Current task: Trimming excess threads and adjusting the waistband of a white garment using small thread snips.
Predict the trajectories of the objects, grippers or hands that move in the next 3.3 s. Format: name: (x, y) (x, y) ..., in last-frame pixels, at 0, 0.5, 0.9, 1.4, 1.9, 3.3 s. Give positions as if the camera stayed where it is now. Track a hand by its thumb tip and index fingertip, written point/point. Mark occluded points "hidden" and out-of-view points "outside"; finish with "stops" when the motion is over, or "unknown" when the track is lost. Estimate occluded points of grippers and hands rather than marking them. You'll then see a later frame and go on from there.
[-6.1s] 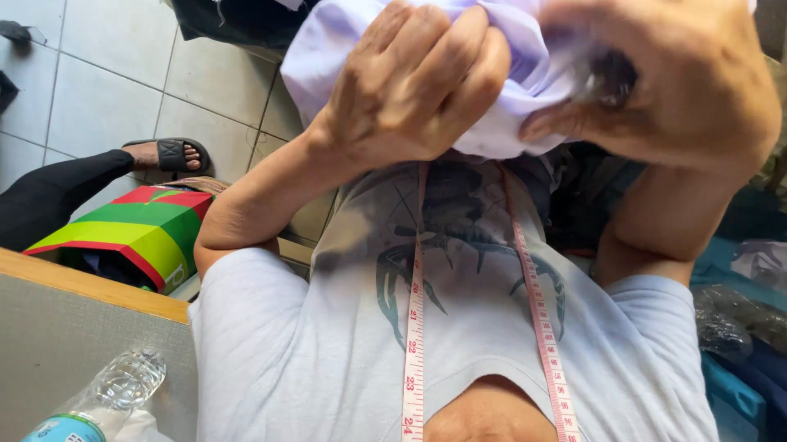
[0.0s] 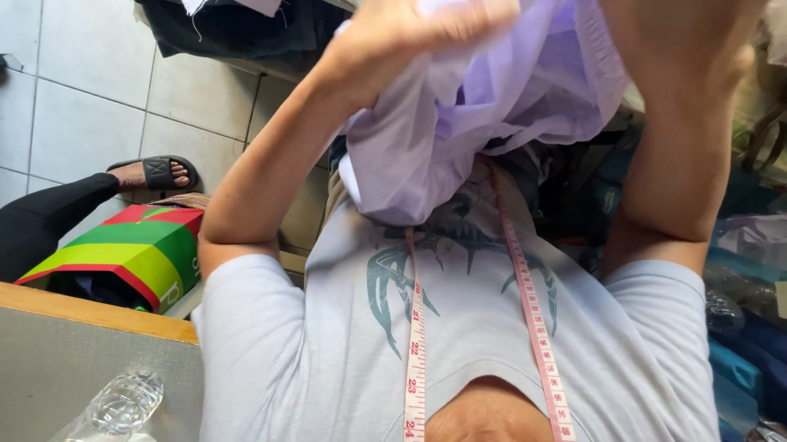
white-lavender garment: (473, 92) (464, 100) (453, 100) stops
small dark thread snips: hidden hidden (571, 13) (576, 27) (576, 39) (527, 27)
left hand: (483, 35)/outside (469, 10)/(475, 19) (425, 3)/outside (467, 23)/(464, 20) (477, 23)/(479, 12) (493, 15)/(485, 15)

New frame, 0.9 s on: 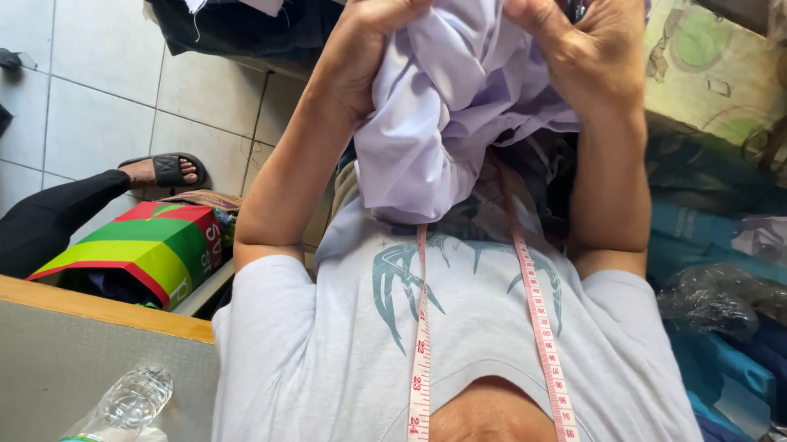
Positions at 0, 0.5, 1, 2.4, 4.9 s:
white-lavender garment: (455, 98) (451, 99) (450, 101) (454, 102) (439, 93)
small dark thread snips: (575, 10) (579, 25) (579, 37) (529, 24) hidden
left hand: (426, 1)/outside (468, 22)/(465, 18) (478, 21)/(481, 10) (494, 13)/(487, 13) outside
right hand: outside/(519, 16) (512, 17)/(532, 31) (528, 37)/(557, 26) (524, 24)/(527, 5) (469, 111)/(469, 100)

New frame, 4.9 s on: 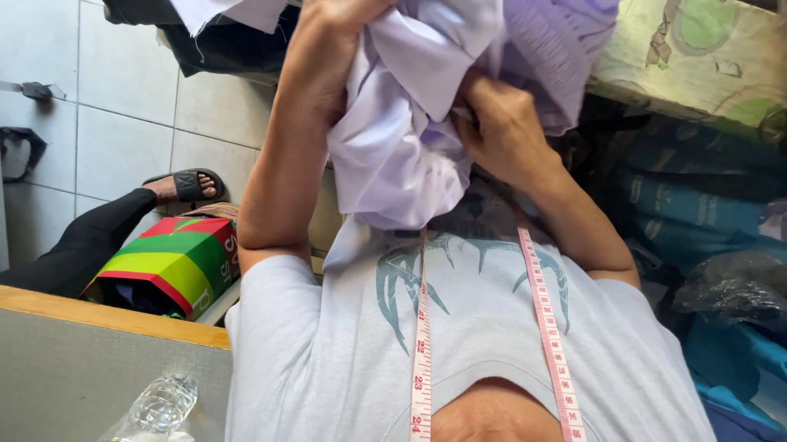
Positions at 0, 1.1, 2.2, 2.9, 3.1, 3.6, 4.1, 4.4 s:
white-lavender garment: (430, 92) (476, 70) (472, 54) (470, 58) (470, 58) (472, 59) (478, 57) (482, 57)
right hand: (464, 107)/(462, 96) outside outside stops

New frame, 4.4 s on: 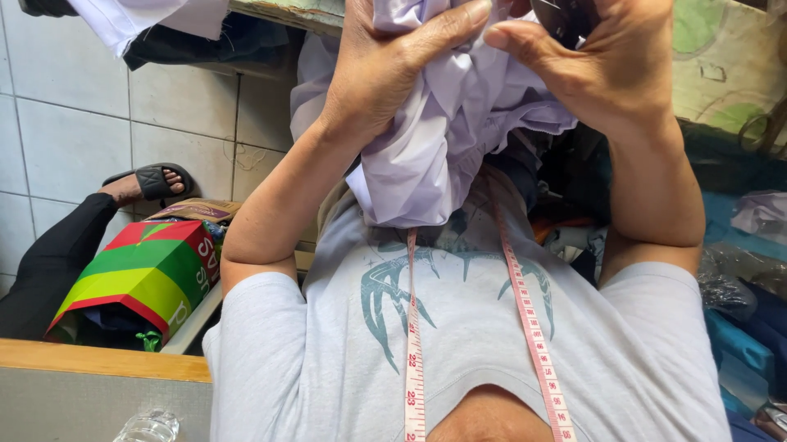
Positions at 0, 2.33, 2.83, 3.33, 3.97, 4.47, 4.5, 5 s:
white-lavender garment: (453, 110) (421, 124) (432, 130) (429, 136) (425, 143) stops
small dark thread snips: (559, 20) hidden hidden (537, 32) (497, 47) stops
left hand: (480, 11)/(463, 14) (400, 42)/(395, 18) (456, 83)/(443, 57) (456, 59)/(452, 47) (457, 64)/(444, 51) (458, 62)/(448, 45) (458, 62)/(448, 48) (460, 62)/(440, 39)

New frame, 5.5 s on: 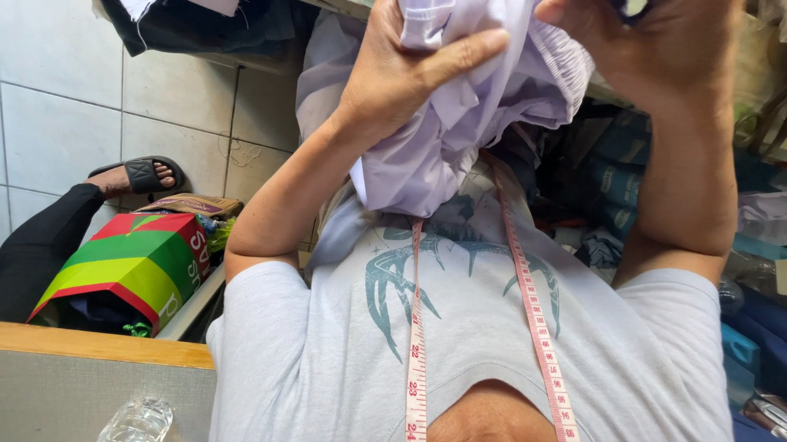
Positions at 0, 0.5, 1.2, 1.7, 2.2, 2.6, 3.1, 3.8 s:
white-lavender garment: (455, 104) (473, 80) (527, 66) (525, 44) (519, 43) (519, 43) (524, 45) (526, 46)
small dark thread snips: (566, 30) (612, 48) (561, 23) (525, 5) (516, 21) (517, 22) (517, 23) (533, 16)
left hand: (504, 45)/(470, 51) outside (511, 18)/(515, 10) (503, 13)/(508, 27) (503, 22)/(505, 34) (506, 25)/(508, 37) (511, 26)/(510, 38) (508, 28)/(515, 35)

